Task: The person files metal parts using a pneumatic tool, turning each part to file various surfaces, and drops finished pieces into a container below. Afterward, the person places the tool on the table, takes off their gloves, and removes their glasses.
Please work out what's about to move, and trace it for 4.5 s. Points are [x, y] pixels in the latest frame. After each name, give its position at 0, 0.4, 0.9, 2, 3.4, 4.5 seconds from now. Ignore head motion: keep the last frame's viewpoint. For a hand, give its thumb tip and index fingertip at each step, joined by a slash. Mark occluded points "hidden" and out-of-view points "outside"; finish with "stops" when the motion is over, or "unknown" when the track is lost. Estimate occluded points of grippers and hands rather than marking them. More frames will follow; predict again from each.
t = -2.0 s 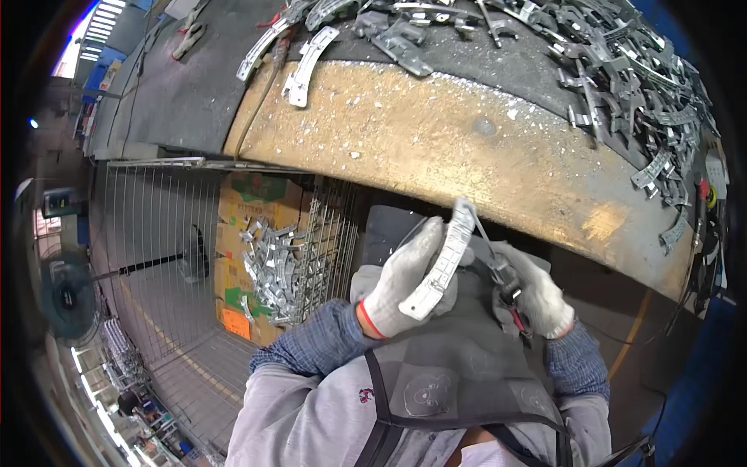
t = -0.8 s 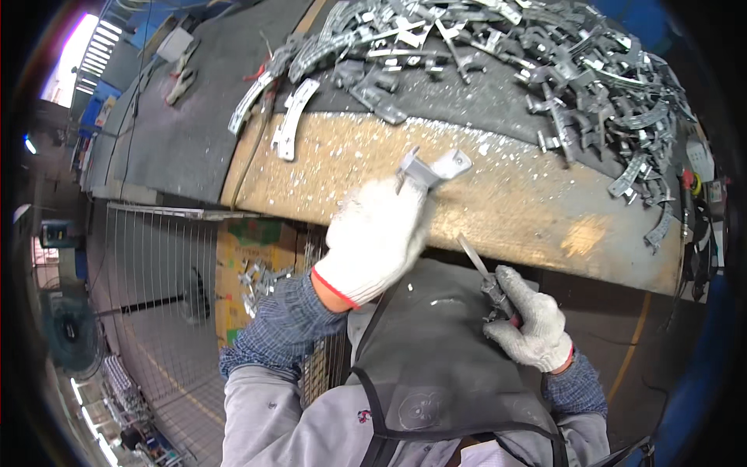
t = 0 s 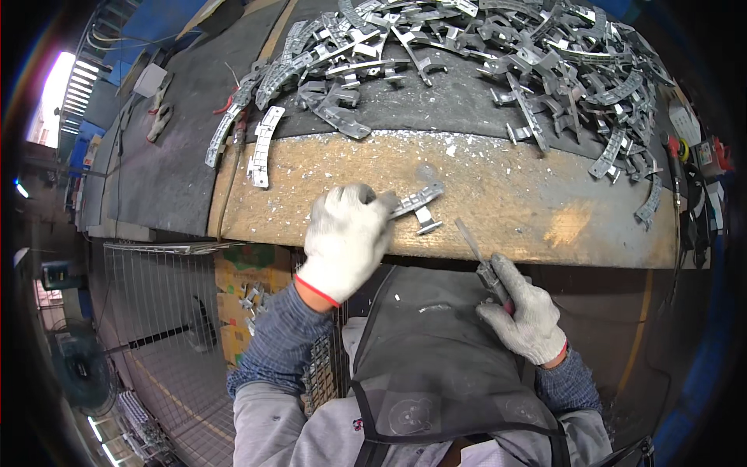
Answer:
curved silver metal bracket: [399, 209] [425, 210] [428, 207] [423, 206] [373, 213] [410, 215]
pneumatic file tool: [491, 280] [499, 273] [499, 252] [465, 269] [456, 307] [480, 261]
left hand: [387, 222]/[393, 198] [420, 226]/[420, 206] [421, 223]/[416, 210] [420, 218]/[410, 213] [352, 214]/[356, 192] [404, 222]/[419, 197]
right hand: [479, 311]/[496, 255] [488, 301]/[503, 249] [490, 281]/[504, 237] [457, 298]/[470, 242] [448, 339]/[450, 285] [489, 295]/[480, 252]

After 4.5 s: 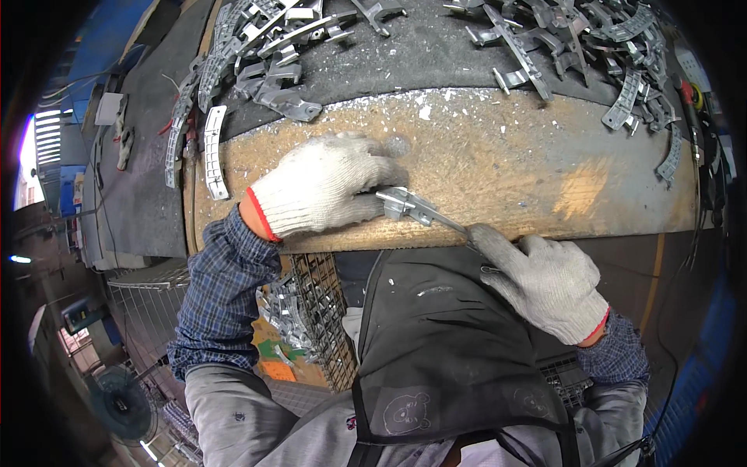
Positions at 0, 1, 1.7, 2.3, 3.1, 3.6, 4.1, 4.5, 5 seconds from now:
curved silver metal bracket: [388, 198] [386, 198] [382, 200] [376, 196] [380, 201] [380, 208] [392, 229] [392, 230] [392, 223]
pneumatic file tool: [479, 243] [471, 241] [454, 266] [478, 242] [461, 240] [458, 249] [444, 269] [458, 271] [435, 303]
left hand: [381, 209]/[395, 174] [375, 210]/[395, 176] [376, 213]/[393, 178] [378, 209]/[399, 150] [383, 219]/[403, 140] [381, 220]/[399, 146] [379, 233]/[398, 194] [375, 233]/[400, 196] [369, 232]/[397, 193]
right hand: [492, 281]/[478, 234] [482, 278]/[472, 230] [447, 298]/[444, 235] [483, 280]/[475, 217] [485, 266]/[460, 238] [479, 281]/[461, 239] [449, 307]/[430, 244] [463, 308]/[443, 254] [443, 332]/[413, 290]

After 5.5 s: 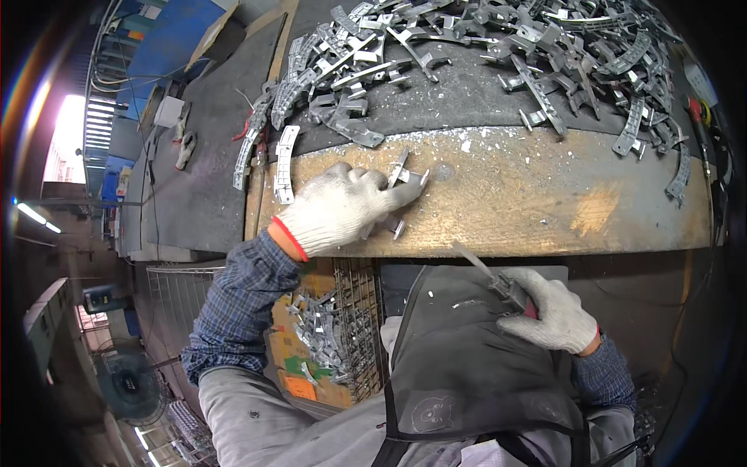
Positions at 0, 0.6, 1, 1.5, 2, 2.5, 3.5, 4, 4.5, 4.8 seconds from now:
curved silver metal bracket: [394, 190] [426, 222] [425, 226] [425, 228] [424, 229] [425, 230] [428, 227] [433, 225] stops
pneumatic file tool: [509, 292] [517, 295] [490, 264] [496, 273] [487, 288] [491, 295] [485, 287] [489, 282] [495, 282] [491, 277]
left hand: [379, 218]/[399, 179] [413, 235]/[428, 199] [414, 235]/[425, 203] [411, 235]/[426, 203] [414, 234]/[424, 204] [417, 235]/[428, 204] [418, 235]/[429, 204] [425, 231]/[430, 203] stops
right hand: [499, 332]/[504, 276] [510, 329]/[517, 266] [496, 301]/[492, 255] [492, 299]/[490, 251] [490, 313]/[484, 273] [488, 316]/[488, 268] [483, 313]/[484, 261] [487, 309]/[490, 260] [498, 302]/[493, 262] [498, 302]/[492, 263]

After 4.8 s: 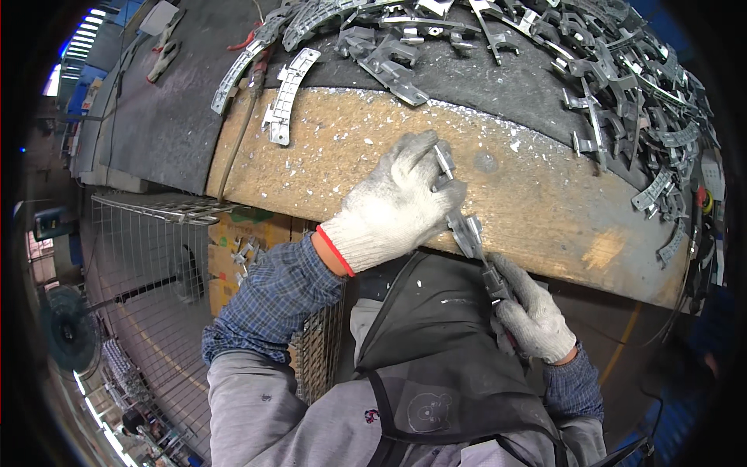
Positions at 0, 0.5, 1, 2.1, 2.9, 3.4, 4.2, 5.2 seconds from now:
curved silver metal bracket: [456, 215] [472, 230] [478, 238] [463, 220] [448, 262] [456, 260] [431, 262] [435, 266]
pneumatic file tool: [495, 284] [528, 261] [522, 278] [549, 272] [521, 265] [488, 332] [497, 322] [505, 313]
left hand: [441, 221]/[460, 192] [459, 243]/[445, 207] [465, 253]/[446, 217] [455, 231]/[449, 220] [439, 252]/[456, 264] [447, 249]/[469, 260] [442, 261]/[434, 253] [430, 263]/[433, 250]
right hand: [501, 313]/[495, 268] [527, 294]/[532, 244] [518, 305]/[524, 261] [528, 300]/[559, 256] [514, 302]/[527, 250] [486, 358]/[486, 305] [488, 350]/[499, 296] [498, 343]/[506, 288]

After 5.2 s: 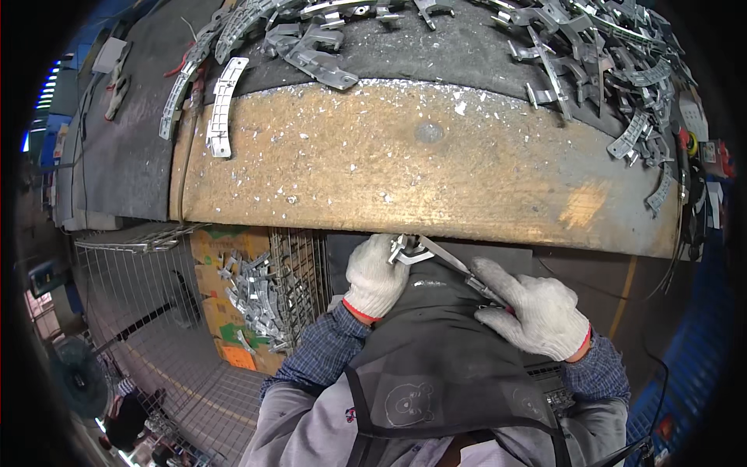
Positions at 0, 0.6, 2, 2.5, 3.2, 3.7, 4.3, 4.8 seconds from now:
curved silver metal bracket: [406, 250] [361, 238] [373, 219] [376, 219] [347, 127] [379, 176] [399, 163] [422, 244]
pneumatic file tool: [483, 290] [499, 246] [481, 257] [481, 245] [489, 247] [472, 267] [479, 286] [481, 313]
left hand: [401, 247]/[401, 233] [382, 225]/[378, 203] [388, 213]/[389, 186] [383, 220]/[387, 186] [342, 127]/[319, 75] [369, 189]/[365, 164] [386, 174]/[384, 158] [409, 246]/[409, 239]
right hand: [481, 322]/[480, 263] [489, 288]/[501, 217] [479, 296]/[480, 229] [476, 280]/[480, 218] [480, 286]/[494, 220] [465, 303]/[466, 238] [474, 320]/[474, 253] [475, 345]/[485, 282]

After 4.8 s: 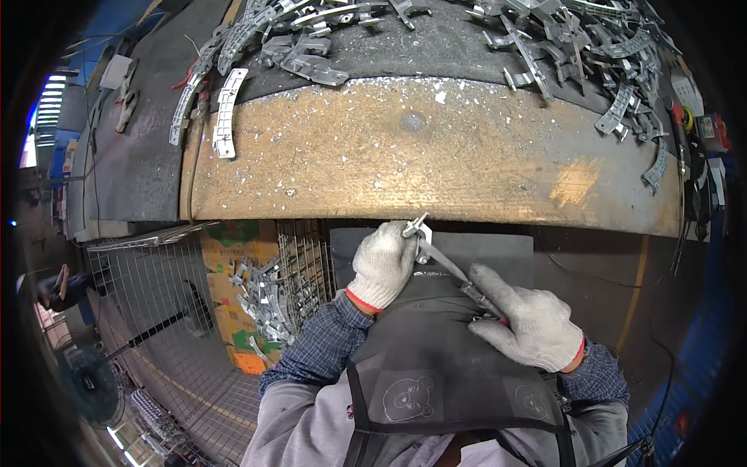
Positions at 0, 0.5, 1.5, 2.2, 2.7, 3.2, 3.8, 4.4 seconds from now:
curved silver metal bracket: [420, 235] [420, 236] [416, 234] [391, 238] [393, 232] [384, 239] [360, 234] [366, 236]
pneumatic file tool: [477, 295] [471, 297] [478, 307] [461, 231] [471, 265] [450, 261] [457, 194] [456, 186]
left hand: [407, 237]/[407, 230] [414, 242]/[411, 233] [413, 238]/[412, 227] [388, 226]/[419, 226] [394, 233]/[404, 229] [368, 218]/[396, 228] [354, 219]/[378, 231] [356, 215]/[389, 241]
right hand: [474, 329]/[479, 264] [465, 328]/[466, 270] [474, 306]/[449, 288] [463, 269]/[461, 215] [473, 293]/[470, 244] [447, 300]/[444, 226] [454, 236]/[454, 177] [484, 216]/[450, 180]

